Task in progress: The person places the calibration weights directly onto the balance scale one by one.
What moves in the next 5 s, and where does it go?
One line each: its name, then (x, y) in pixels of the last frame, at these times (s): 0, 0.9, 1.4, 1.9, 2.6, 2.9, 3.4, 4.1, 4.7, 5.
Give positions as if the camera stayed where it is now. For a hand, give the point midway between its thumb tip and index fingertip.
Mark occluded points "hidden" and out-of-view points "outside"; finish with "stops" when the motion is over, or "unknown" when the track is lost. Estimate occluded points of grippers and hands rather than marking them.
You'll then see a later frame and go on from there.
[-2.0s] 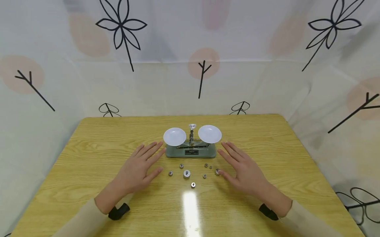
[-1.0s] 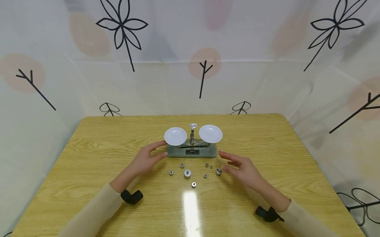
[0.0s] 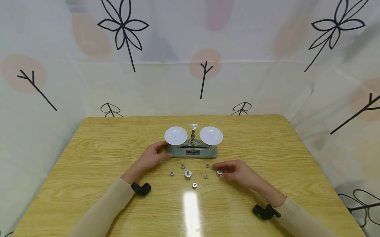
medium-large silver calibration weight: (219, 172) (220, 172) (220, 173) (219, 173) (221, 171) (223, 166) (226, 159) (229, 146) (226, 136) (224, 133)
right hand: (222, 172) (223, 174) (223, 175) (223, 175) (226, 172) (228, 167) (230, 159) (234, 147) (231, 138) (229, 134)

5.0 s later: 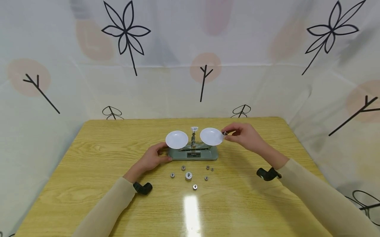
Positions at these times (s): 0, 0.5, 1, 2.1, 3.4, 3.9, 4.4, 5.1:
medium-large silver calibration weight: (224, 135) (218, 132) (213, 131) (206, 135) stops
right hand: (228, 136) (223, 133) (217, 132) (212, 136) (219, 135) (231, 136) (235, 144) (224, 161)

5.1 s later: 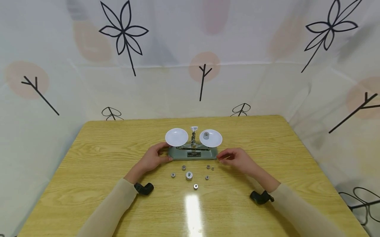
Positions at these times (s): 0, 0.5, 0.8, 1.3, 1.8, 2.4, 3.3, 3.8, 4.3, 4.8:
tiny silver calibration weight: (213, 169) (213, 169) (213, 169) (212, 169) (213, 170) (215, 169) (218, 167) (222, 163) (226, 157) (229, 149)
right hand: (224, 160) (219, 169) (218, 172) (218, 173) (219, 173) (221, 172) (224, 169) (228, 164) (232, 157) (235, 150)

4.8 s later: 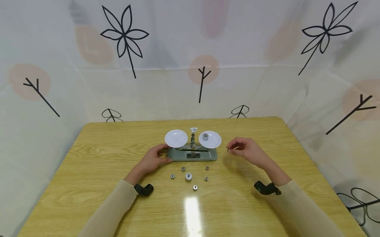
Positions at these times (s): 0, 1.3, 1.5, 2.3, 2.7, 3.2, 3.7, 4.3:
tiny silver calibration weight: (228, 150) (222, 138) (220, 137) (212, 136) (211, 137) stops
right hand: (234, 150) (227, 138) (225, 138) (218, 137) stops

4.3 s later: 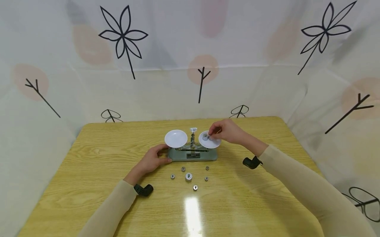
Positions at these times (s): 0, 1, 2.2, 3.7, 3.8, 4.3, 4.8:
right hand: (216, 137) (230, 133) (234, 147) (219, 169) (217, 170) (214, 172) (213, 174)

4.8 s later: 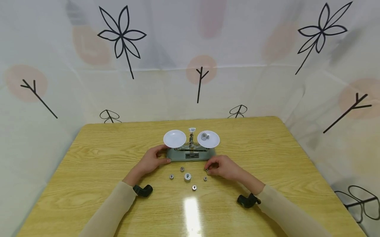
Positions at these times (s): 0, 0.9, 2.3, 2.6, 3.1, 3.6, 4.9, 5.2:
small silver calibration weight: (206, 169) (207, 170) (218, 161) (220, 156) (224, 151) (224, 145) (216, 135) (214, 135)
right hand: (211, 173) (212, 173) (224, 162) (227, 158) (229, 152) (229, 145) (221, 137) (219, 137)

